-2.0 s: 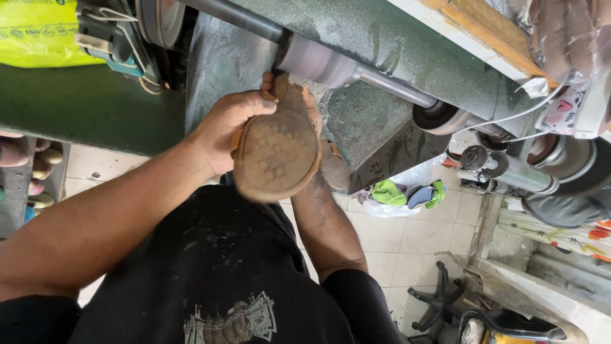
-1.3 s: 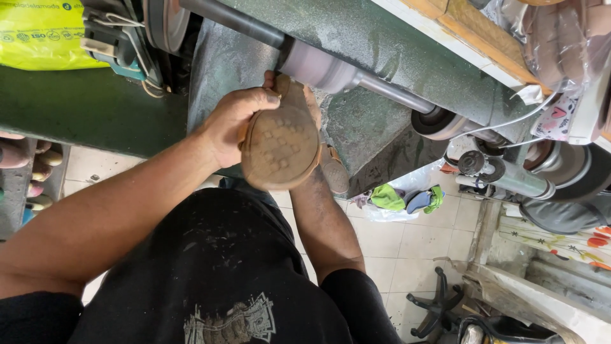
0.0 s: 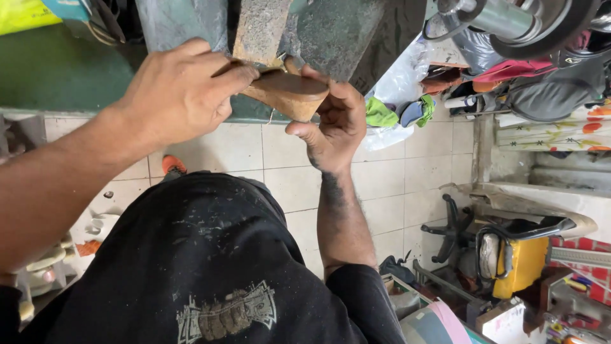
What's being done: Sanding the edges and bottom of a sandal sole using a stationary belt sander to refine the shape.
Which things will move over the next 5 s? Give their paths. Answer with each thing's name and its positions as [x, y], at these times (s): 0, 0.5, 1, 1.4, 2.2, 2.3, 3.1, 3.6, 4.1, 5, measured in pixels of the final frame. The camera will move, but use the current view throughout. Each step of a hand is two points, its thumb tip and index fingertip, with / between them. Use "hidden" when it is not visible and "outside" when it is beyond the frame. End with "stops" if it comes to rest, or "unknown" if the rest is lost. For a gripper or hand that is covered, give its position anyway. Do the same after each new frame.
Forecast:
tan wedge sandal with light brown sole: [267, 89] [333, 153] [342, 180] [359, 187] [340, 183] [337, 181] [273, 157] [217, 87] [241, 39] [244, 20]
left hand: [221, 91]/[248, 71] [284, 158]/[310, 138] [312, 202]/[315, 193] [323, 201]/[331, 193] [302, 188]/[310, 181] [300, 195]/[305, 186] [261, 161]/[267, 153] [208, 56]/[215, 44] outside outside
right hand: [293, 130]/[332, 85] [374, 173]/[408, 168] [415, 174]/[422, 173] [374, 205]/[416, 175] [382, 197]/[397, 177] [376, 193]/[390, 169] [332, 109]/[331, 100] [261, 31]/[253, 13] outside outside

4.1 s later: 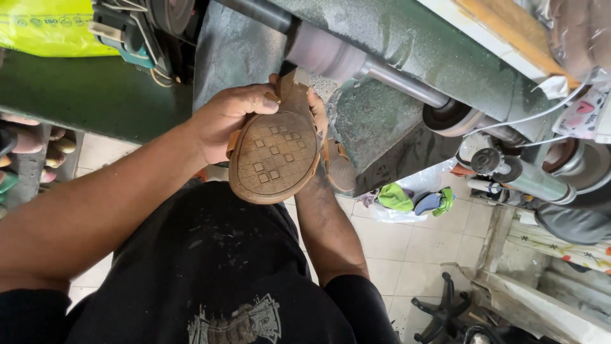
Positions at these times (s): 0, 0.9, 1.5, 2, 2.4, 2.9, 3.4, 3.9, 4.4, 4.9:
tan wedge sandal with light brown sole: [278, 145] [285, 134] [295, 139] [298, 133] [286, 142] [293, 122] [293, 122] [290, 132] [274, 157] [324, 219]
left hand: [275, 107]/[283, 102] [279, 95]/[279, 96] [290, 102]/[295, 104] [291, 93]/[293, 93] [284, 106]/[282, 103] [284, 84]/[286, 83] [282, 87]/[282, 84] [284, 96]/[281, 95] [283, 139]/[288, 106] [324, 223]/[345, 186]
right hand: [300, 98]/[290, 84] [305, 93]/[294, 76] [306, 95]/[295, 78] [308, 93]/[297, 75] [302, 93]/[290, 75] [308, 88]/[297, 69] [310, 77]/[298, 58] [307, 89]/[296, 70] [309, 105]/[298, 85] [312, 244]/[344, 226]

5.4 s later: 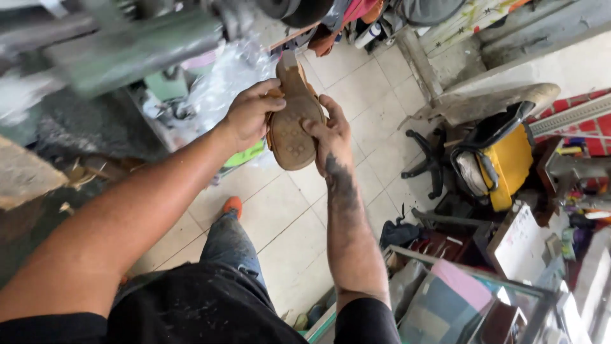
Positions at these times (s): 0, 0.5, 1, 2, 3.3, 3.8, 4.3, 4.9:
tan wedge sandal with light brown sole: [294, 115] [315, 62] [335, 140] outside hidden hidden hidden hidden
tan wedge sandal with darker brown sole: [100, 170] [100, 170] [100, 170] [100, 170] [100, 170] [138, 190] [130, 197] outside
left hand: [285, 102]/[279, 81] [305, 48]/[302, 41] [329, 158]/[327, 120] outside outside [159, 197]/[126, 204] [139, 191]/[132, 197] outside
right hand: [304, 124]/[318, 98] [324, 52]/[324, 39] [338, 181]/[359, 148] outside unknown

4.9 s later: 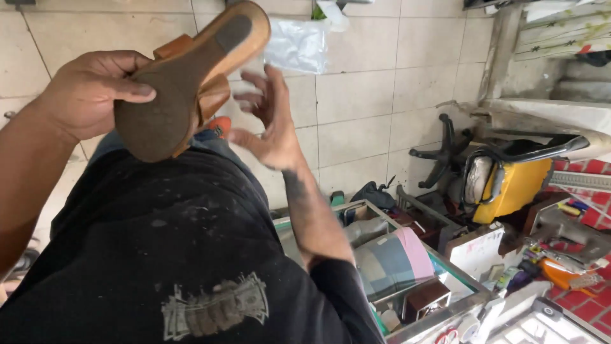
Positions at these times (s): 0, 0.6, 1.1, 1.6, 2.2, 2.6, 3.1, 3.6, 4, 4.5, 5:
tan wedge sandal with darker brown sole: [189, 84] [55, 46] outside outside outside outside outside outside outside outside outside
left hand: [152, 93]/[162, 83] outside outside outside unknown
right hand: [232, 137]/[270, 68] outside outside outside unknown

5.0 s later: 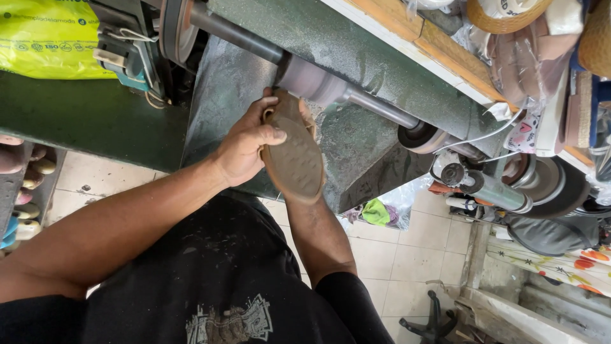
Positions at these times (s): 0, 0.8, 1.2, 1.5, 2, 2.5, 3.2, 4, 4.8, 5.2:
tan wedge sandal with darker brown sole: [291, 146] [290, 145] [289, 146] [286, 170] [290, 154] [290, 143] [284, 169] [290, 147] [275, 174] [282, 164]
left hand: [285, 136]/[281, 101] [282, 138]/[279, 95] [280, 136]/[279, 95] [281, 162]/[280, 111] [281, 145]/[280, 100] [284, 129]/[282, 92] [281, 163]/[281, 107] [282, 137]/[281, 94] [268, 180]/[276, 122] [273, 157]/[279, 104]
right hand: [324, 134]/[289, 117] [324, 130]/[288, 112] [324, 137]/[287, 120] [311, 128]/[274, 111] [317, 115]/[280, 97] [318, 125]/[280, 107] [312, 124]/[273, 106] [321, 132]/[281, 114] [299, 122]/[266, 106] [306, 112]/[277, 99]

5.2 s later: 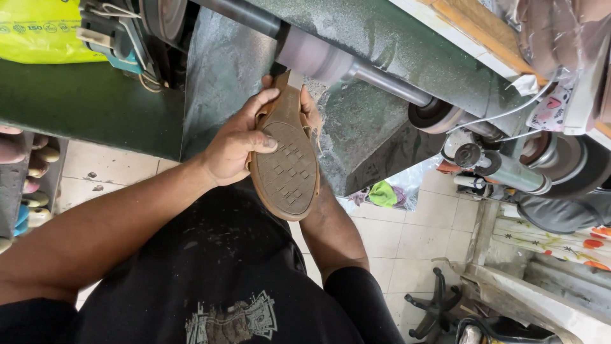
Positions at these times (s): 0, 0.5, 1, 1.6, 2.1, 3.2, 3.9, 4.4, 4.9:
tan wedge sandal with darker brown sole: [285, 151] [294, 133] [291, 141] [283, 154] [289, 141] [299, 133] stops
left hand: [275, 144]/[279, 86] [283, 121]/[284, 75] [276, 125]/[279, 78] [272, 146]/[280, 87] [277, 128]/[279, 80] [289, 121]/[288, 77] [289, 121]/[288, 75] [297, 119]/[296, 71] [288, 126]/[286, 78]
right hand: [310, 93]/[278, 80] [310, 80]/[279, 65] [303, 79]/[274, 61] [305, 95]/[275, 78] [310, 96]/[285, 75] [320, 116]/[312, 90] [320, 126]/[322, 100] [320, 139]/[329, 113] [308, 122]/[323, 100]

